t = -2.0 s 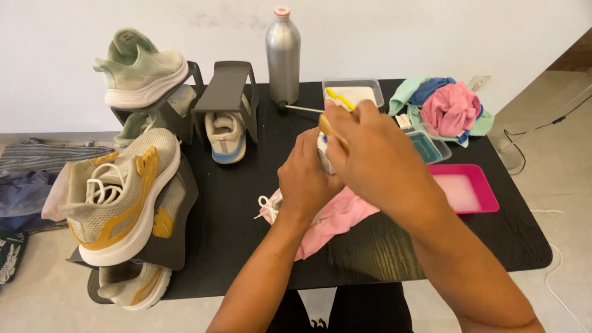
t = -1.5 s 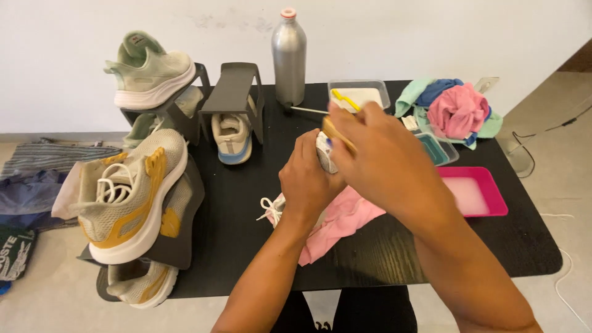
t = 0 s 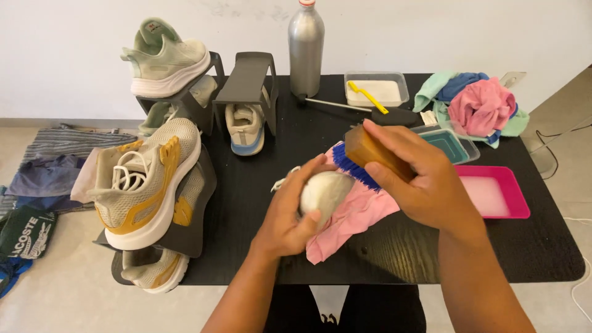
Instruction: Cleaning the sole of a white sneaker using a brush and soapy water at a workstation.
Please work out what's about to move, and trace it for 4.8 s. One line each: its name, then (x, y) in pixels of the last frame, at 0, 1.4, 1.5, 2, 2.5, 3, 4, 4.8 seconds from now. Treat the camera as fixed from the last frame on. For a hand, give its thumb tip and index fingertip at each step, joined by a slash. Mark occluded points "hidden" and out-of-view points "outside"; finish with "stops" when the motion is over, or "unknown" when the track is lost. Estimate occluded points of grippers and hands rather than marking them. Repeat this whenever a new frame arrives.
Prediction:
white sneaker with blue trim: (322, 194) (322, 191) (325, 193) (319, 192) (327, 192) (327, 185) (320, 175) (329, 179)
wooden brush with blue bristles: (370, 157) (345, 169) (336, 155) (365, 190) (347, 154) (425, 156) (440, 135) (465, 116)
left hand: (319, 212)/(320, 158) (325, 185)/(328, 162) (327, 184)/(331, 164) (321, 184)/(323, 163) (328, 185)/(330, 164) (328, 174)/(330, 152) (352, 188)/(282, 140) (353, 204)/(302, 146)
right hand: (372, 166)/(366, 123) (338, 172)/(334, 147) (327, 161)/(321, 137) (361, 201)/(361, 174) (340, 161)/(334, 136) (421, 154)/(428, 120) (437, 142)/(440, 121) (465, 114)/(471, 107)

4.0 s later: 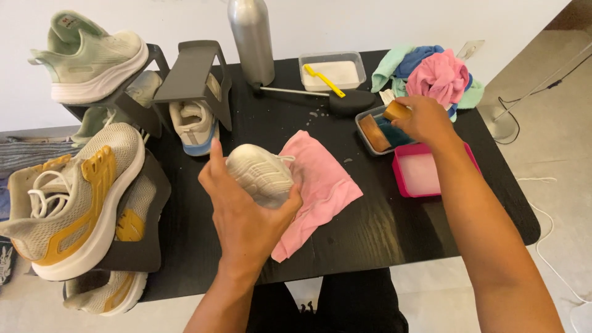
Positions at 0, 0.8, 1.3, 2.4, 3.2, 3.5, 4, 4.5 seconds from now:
white sneaker with blue trim: (261, 176) (273, 178) (273, 179) (281, 176) (274, 164) (271, 168) (278, 176) (268, 170)
wooden brush with blue bristles: (398, 115) (415, 94) (275, 138) (275, 119) (300, 143) (325, 166) (305, 142) (278, 187)
left hand: (298, 185)/(213, 142) (300, 202)/(240, 145) (308, 196)/(252, 145) (307, 199)/(261, 143) (300, 188)/(255, 133) (290, 190)/(257, 130) (298, 188)/(266, 140) (204, 115)/(277, 111)
right hand: (394, 122)/(397, 100) (414, 92)/(420, 84) (273, 137)/(266, 104) (277, 126)/(263, 91) (300, 149)/(294, 113) (322, 177)/(318, 137) (304, 150)/(307, 108) (279, 199)/(282, 173)

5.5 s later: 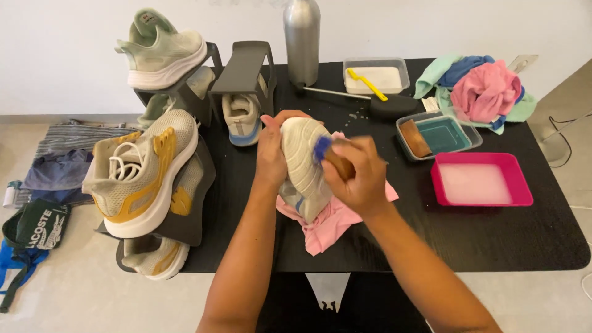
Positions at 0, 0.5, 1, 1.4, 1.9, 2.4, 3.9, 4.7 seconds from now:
white sneaker with blue trim: (304, 166) (302, 167) (304, 169) (306, 172) (301, 168) (300, 167) (308, 176) (291, 171)
wooden brush with blue bristles: (333, 158) (337, 168) (332, 177) (327, 140) (310, 151) (313, 156) (320, 134) (320, 196)
left hand: (264, 115)/(316, 120) (255, 119)/(311, 121) (257, 120)/(312, 121) (261, 124)/(308, 123) (254, 124)/(302, 121) (267, 119)/(302, 120) (283, 128)/(312, 127) (255, 133)/(286, 130)
right hand: (325, 164)/(334, 146) (328, 167)/(351, 169) (325, 178)/(346, 187) (309, 134)/(333, 132) (286, 158)/(314, 143) (297, 157)/(319, 150) (300, 129)/(322, 127) (308, 201)/(330, 196)

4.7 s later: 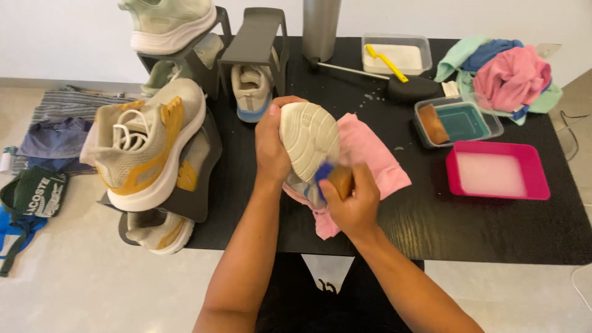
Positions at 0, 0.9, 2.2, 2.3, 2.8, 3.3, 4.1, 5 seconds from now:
white sneaker with blue trim: (308, 151) (298, 146) (331, 159) (331, 163) (330, 161) (327, 158) (332, 155) (337, 158)
wooden brush with blue bristles: (335, 179) (327, 181) (359, 125) (350, 126) (350, 125) (358, 134) (365, 136) (374, 144)
left hand: (272, 106)/(306, 105) (259, 102)/(294, 98) (314, 107)/(343, 111) (312, 112)/(339, 115) (309, 114)/(337, 114) (306, 113)/(336, 112) (311, 108)/(338, 107) (321, 111)/(345, 109)
right hand: (322, 183)/(345, 179) (314, 186)/(334, 175) (335, 135)/(361, 108) (325, 135)/(356, 108) (324, 136)/(352, 106) (337, 141)/(360, 118) (347, 143)/(369, 126) (362, 144)/(376, 136)

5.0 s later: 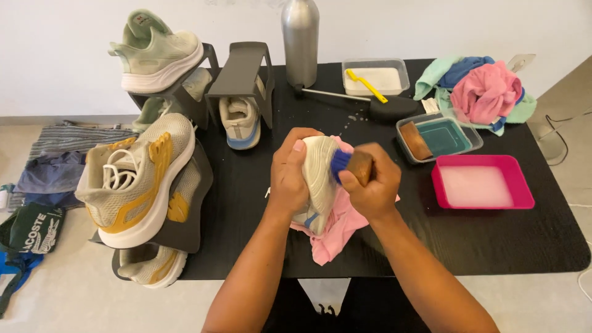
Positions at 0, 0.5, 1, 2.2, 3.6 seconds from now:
white sneaker with blue trim: (316, 183) (311, 183) (315, 188) (311, 181) (288, 186)
wooden brush with blue bristles: (352, 166) (338, 156) (329, 145) (335, 154) (344, 202)
left hand: (297, 140)/(321, 137) (286, 141)/(312, 137) (294, 142)/(319, 141) (284, 135)/(310, 135) (301, 225)/(290, 168)
right hand: (340, 168)/(354, 158) (320, 163)/(340, 146) (304, 154)/(329, 132) (312, 165)/(331, 141) (354, 186)/(347, 200)

